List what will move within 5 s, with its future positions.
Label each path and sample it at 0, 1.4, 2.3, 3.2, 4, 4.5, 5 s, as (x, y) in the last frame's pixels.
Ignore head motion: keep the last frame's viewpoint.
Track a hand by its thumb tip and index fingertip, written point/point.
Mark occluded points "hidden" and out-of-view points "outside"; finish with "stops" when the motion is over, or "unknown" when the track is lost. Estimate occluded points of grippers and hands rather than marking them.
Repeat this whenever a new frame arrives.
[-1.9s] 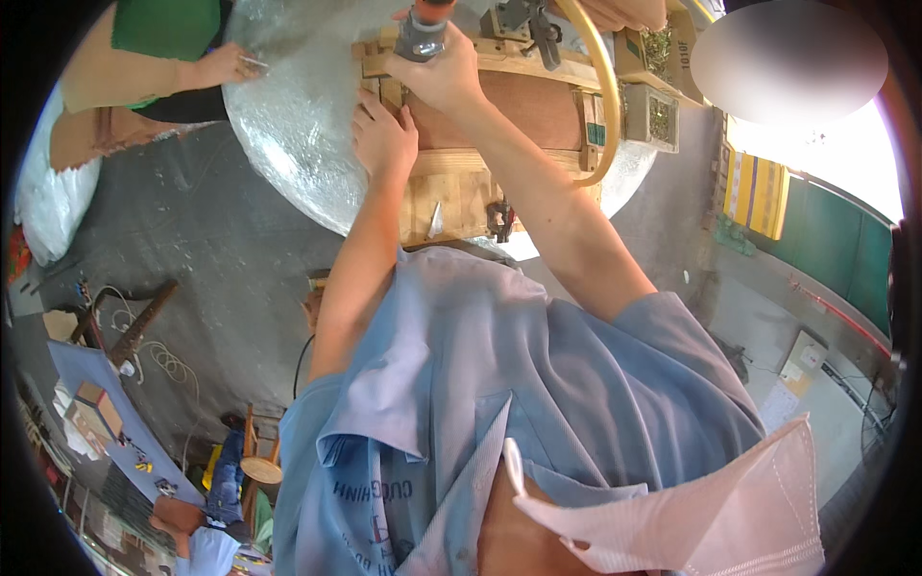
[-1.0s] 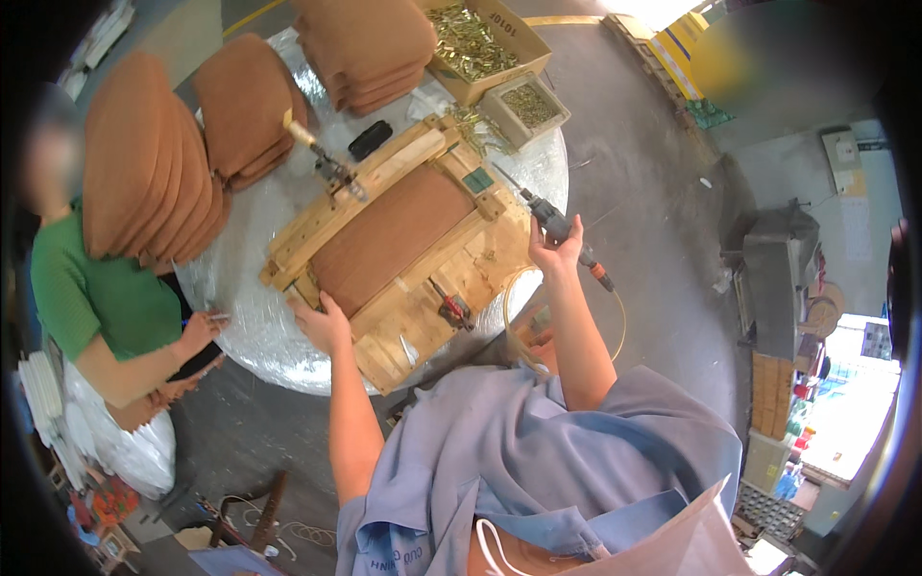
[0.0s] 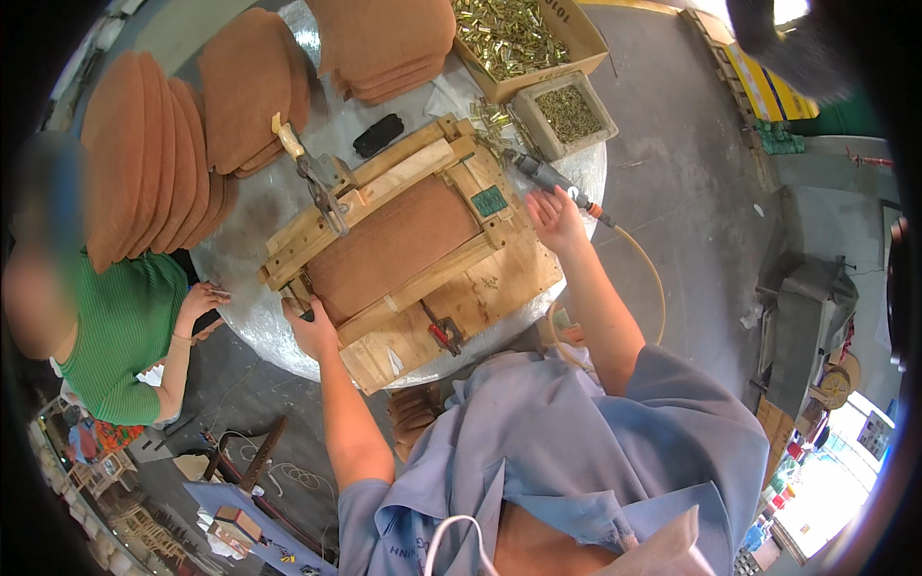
toggle clamp with yellow handle: (313, 174) (324, 177) (290, 175) (302, 163) stops
toggle clamp with red handle: (442, 331) (442, 331) (442, 331) (440, 337) (445, 326) (455, 309) (470, 297)
left hand: (312, 296)/(281, 298) (319, 299)/(285, 303) (323, 293)/(290, 298) (324, 289)/(292, 293) (328, 286)/(295, 289) stops
right hand: (558, 185)/(541, 189) (279, 135)/(295, 120) (270, 110)/(270, 138) (447, 328)/(454, 339) (450, 335)/(453, 334) (467, 316)/(473, 312) (481, 307)/(487, 301)

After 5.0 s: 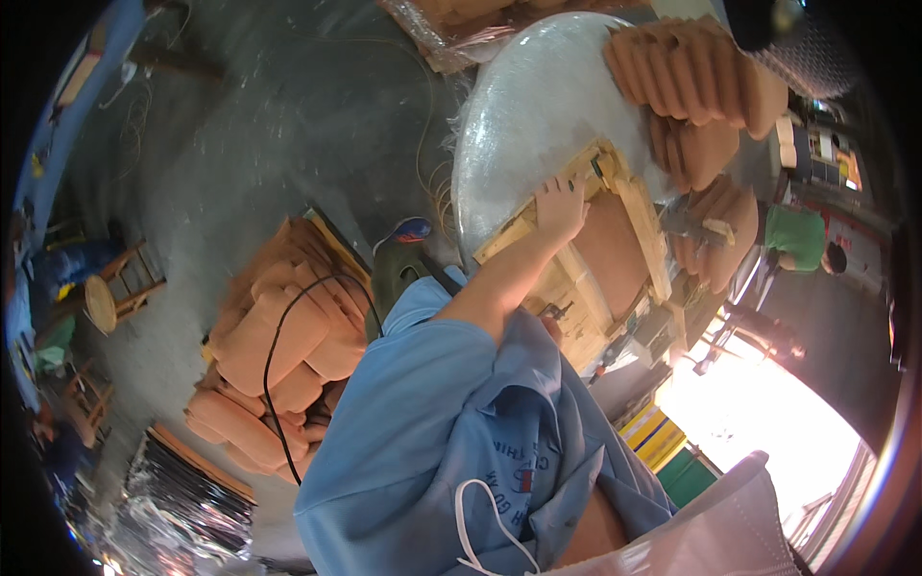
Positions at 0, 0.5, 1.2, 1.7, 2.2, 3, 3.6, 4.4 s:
brown upholstered chair pad: (612, 252) (612, 252) (612, 252) (612, 252) (612, 252) (607, 247) (641, 272) (740, 313)
curved wooden bar with holes: (637, 228) (637, 228) (643, 238) (635, 265) (556, 283) (527, 292) stops
toggle clamp with red handle: (553, 314) (563, 314) (566, 344) stops
left hand: (586, 205)/(577, 168) (570, 192)/(561, 150) (598, 214)/(621, 179) (612, 238)/(628, 222) (539, 271)/(563, 264) (568, 264)/(602, 242) (624, 248)/(639, 237) (745, 317)/(749, 302)
right hand: (533, 320)/(532, 321) (536, 311)/(532, 310) (572, 279)/(577, 277) (580, 292)/(582, 292) (602, 310)/(592, 300) (604, 269)/(580, 272) (622, 315)/(613, 296) (722, 343)/(720, 324)

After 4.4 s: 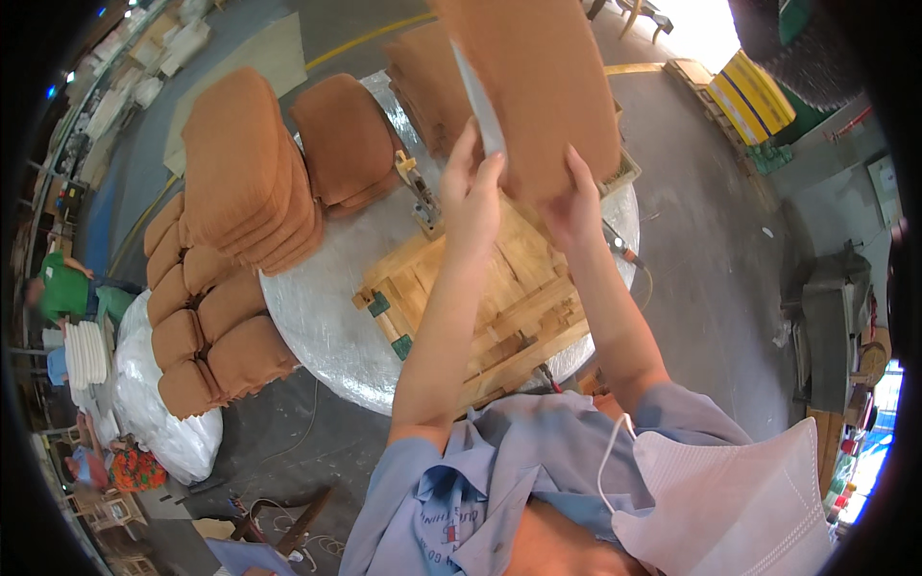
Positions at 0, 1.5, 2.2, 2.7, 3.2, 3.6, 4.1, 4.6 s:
brown upholstered chair pad: (533, 89) (454, 89) stops
brown upholstered chair pad: (343, 137) (333, 129) (340, 94) (363, 356) (510, 341) (532, 267) (508, 254) (481, 267)
left hand: (500, 153)/(486, 125) (412, 298)/(373, 293) (402, 297)/(364, 292) (399, 284)/(444, 279) (473, 330)/(481, 316) (401, 322)/(357, 312) (396, 335)/(361, 321) (444, 321)/(407, 308)
right hand: (569, 149)/(549, 134) (355, 139)/(364, 141) (436, 187)/(433, 157) (511, 489)/(493, 444) (612, 325)/(583, 303) (596, 277)/(583, 264) (558, 259)/(549, 251) (533, 282)/(529, 290)

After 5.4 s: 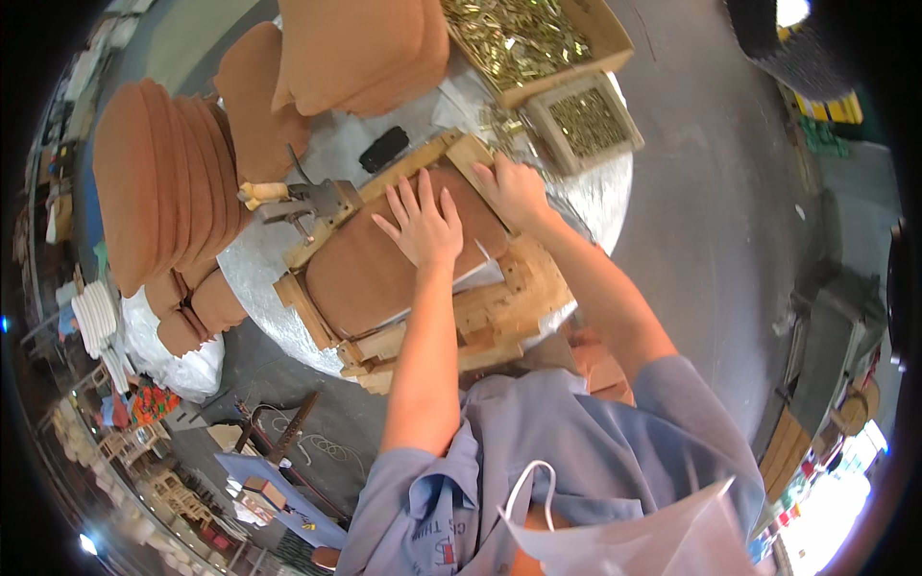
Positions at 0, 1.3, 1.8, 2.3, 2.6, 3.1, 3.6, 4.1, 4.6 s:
brown upholstered chair pad: (396, 256) (397, 234) (404, 250) (392, 264) (388, 265) (380, 263) (389, 278) stops
wooden jig sliding rail: (464, 307) (464, 307) (464, 307) (464, 307) (464, 307) (464, 307) (465, 278) (452, 287) (446, 285)
left hand: (446, 193)/(421, 172) (304, 308)/(291, 326) (334, 287)/(324, 286) (327, 257)/(303, 240) (331, 254)/(314, 232) (323, 251)/(310, 233) (438, 322)/(424, 299) (427, 334)/(421, 314) (428, 316)/(414, 295)
right hand: (477, 171)/(500, 176) (399, 188)/(391, 169) (409, 193)/(397, 178) (410, 200)/(400, 182) (411, 205)/(399, 187) (410, 209)/(404, 190) (521, 320)/(534, 300) (512, 347)/(537, 323) (508, 352)/(535, 329)

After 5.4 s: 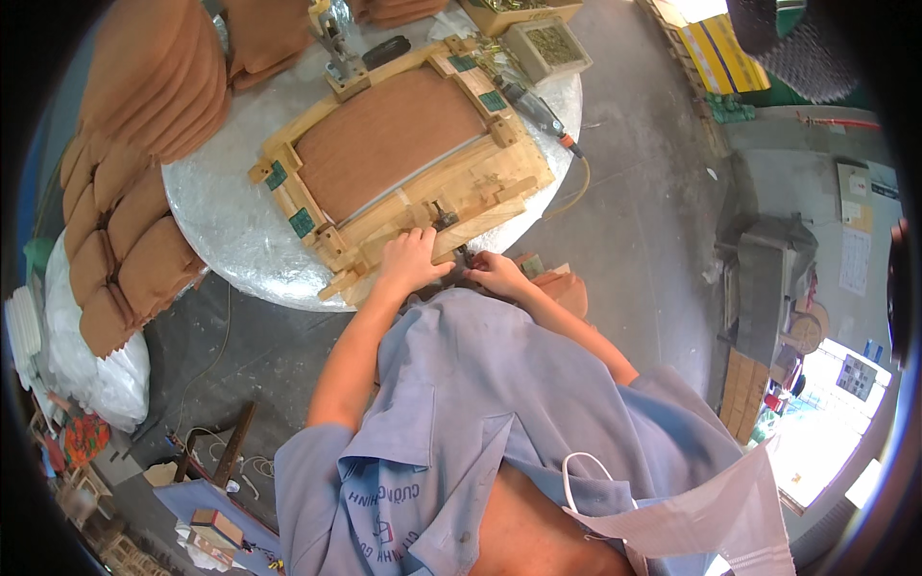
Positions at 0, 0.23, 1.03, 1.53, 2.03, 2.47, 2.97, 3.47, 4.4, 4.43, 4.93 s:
curved wooden bar with holes: (454, 235) (446, 225) (373, 140) (392, 96) (390, 109) (369, 112) (359, 107) (354, 107) stops
toggle clamp with yellow handle: (337, 46) (337, 46) (337, 46) (337, 46) (337, 46) (337, 46) (337, 46) (337, 46) (311, 49) (309, 49) (330, 53)
toggle clamp with red handle: (455, 245) (461, 244) (452, 233) (447, 227) stops
left hand: (450, 267)/(429, 236) (442, 258)/(424, 224) (379, 170)/(354, 151) (386, 113)/(383, 110) (370, 152)/(348, 127) (345, 148)/(330, 129) (342, 137)/(325, 122) (346, 128)/(332, 112) (344, 136)/(332, 118) stops
right hand: (467, 274)/(476, 263) (462, 258)/(471, 257) (426, 196)/(434, 190) (423, 116)/(438, 73) (418, 115)/(422, 84) (415, 109)/(414, 80) (405, 108)/(412, 79) (401, 101)/(408, 71) outside outside (262, 8)/(270, 7)

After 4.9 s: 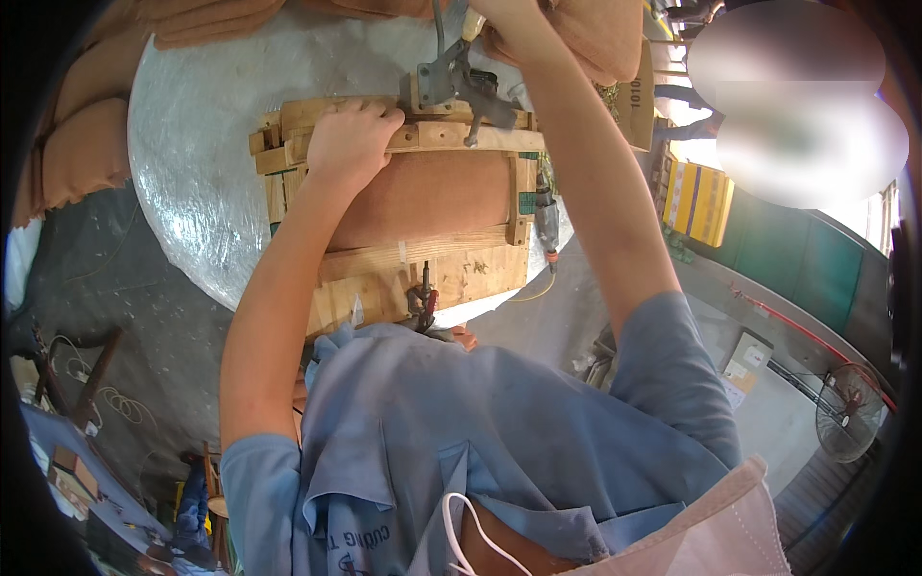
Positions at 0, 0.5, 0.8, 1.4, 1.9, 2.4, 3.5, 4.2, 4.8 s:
curved wooden bar with holes: (421, 135) (427, 136) (424, 136) (417, 137) (421, 136) (432, 137) (418, 145) (446, 142) (446, 142)
toggle clamp with yellow handle: (464, 75) (474, 90) (472, 88) (469, 83) (472, 87) (475, 90) (451, 102) (476, 86) (476, 86)
left hand: (385, 152)/(391, 123) (386, 151)/(393, 120) (387, 150)/(396, 120) (389, 149)/(396, 122) (390, 154)/(398, 123) (397, 152)/(406, 124) (393, 160)/(394, 132) (244, 186)/(248, 194) (244, 190)/(240, 205)
right hand: outside outside outside/(449, 3) outside outside outside (418, 16)/(419, 27) (560, 169)/(555, 170) (528, 177)/(533, 175)

